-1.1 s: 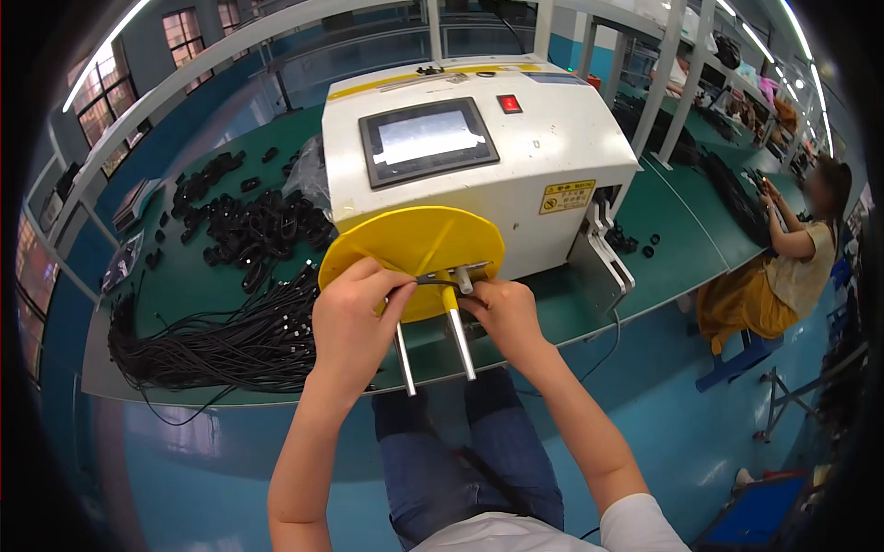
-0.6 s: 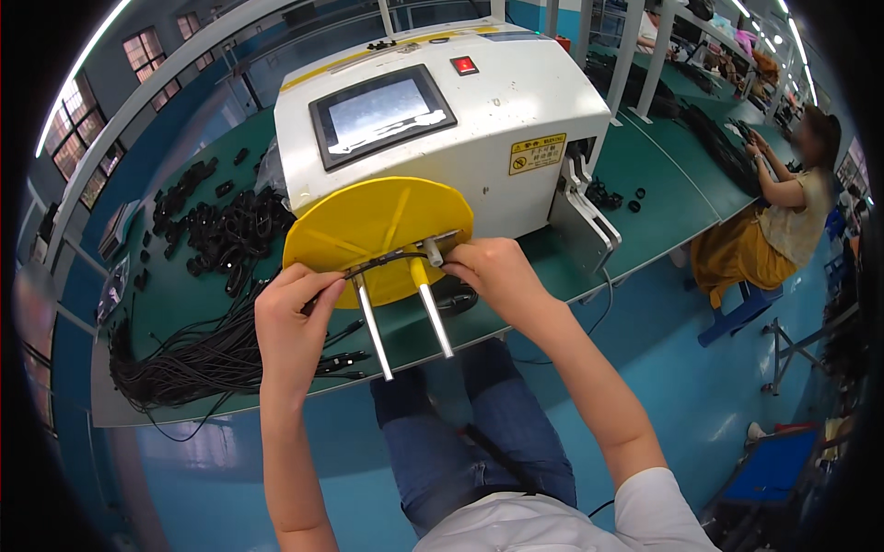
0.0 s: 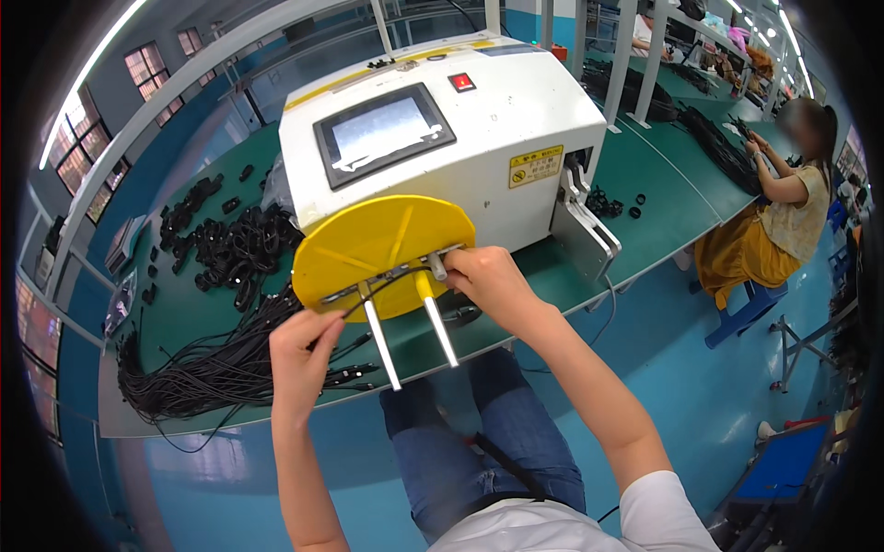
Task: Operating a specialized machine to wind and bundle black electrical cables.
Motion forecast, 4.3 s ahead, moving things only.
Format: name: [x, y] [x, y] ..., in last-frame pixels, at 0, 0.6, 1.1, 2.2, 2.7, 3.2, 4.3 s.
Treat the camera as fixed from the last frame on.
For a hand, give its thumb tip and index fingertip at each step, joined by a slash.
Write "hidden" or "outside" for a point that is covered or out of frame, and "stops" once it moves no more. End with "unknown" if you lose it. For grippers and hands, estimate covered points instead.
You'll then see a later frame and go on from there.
black electrical cable: [376, 290] [351, 313] [351, 321] [391, 309] [407, 318] stops
left hand: [339, 323]/[339, 313] [310, 345]/[310, 337] [313, 351]/[313, 340] [322, 366]/[323, 349] [361, 374]/[360, 350] [409, 364]/[412, 340] [392, 361]/[390, 334]
right hand: [445, 274]/[449, 269] [483, 332]/[476, 318] [469, 347]/[457, 336] [472, 356]/[459, 345] unknown

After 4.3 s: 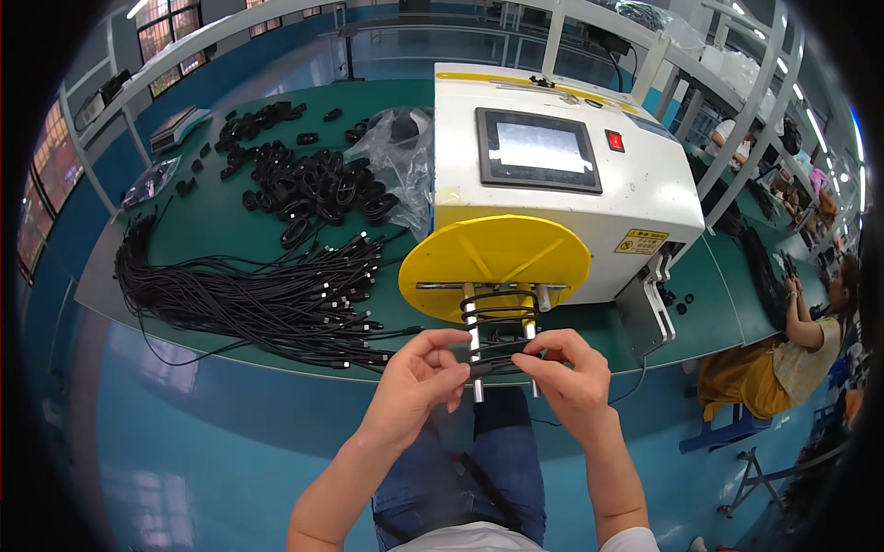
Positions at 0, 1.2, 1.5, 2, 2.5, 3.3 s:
black electrical cable: [497, 338] [511, 330] [504, 332] [506, 341] [512, 354] [486, 452]
left hand: [466, 369]/[468, 342] [485, 338]/[493, 290] [482, 349]/[492, 292] [479, 344]/[488, 302] [485, 367]/[490, 348] [505, 458]/[513, 443]
right hand: [528, 365]/[519, 359] [538, 322]/[543, 303] [508, 318]/[508, 306] [503, 333]/[503, 316] [502, 367]/[496, 346] [498, 447]/[496, 451]

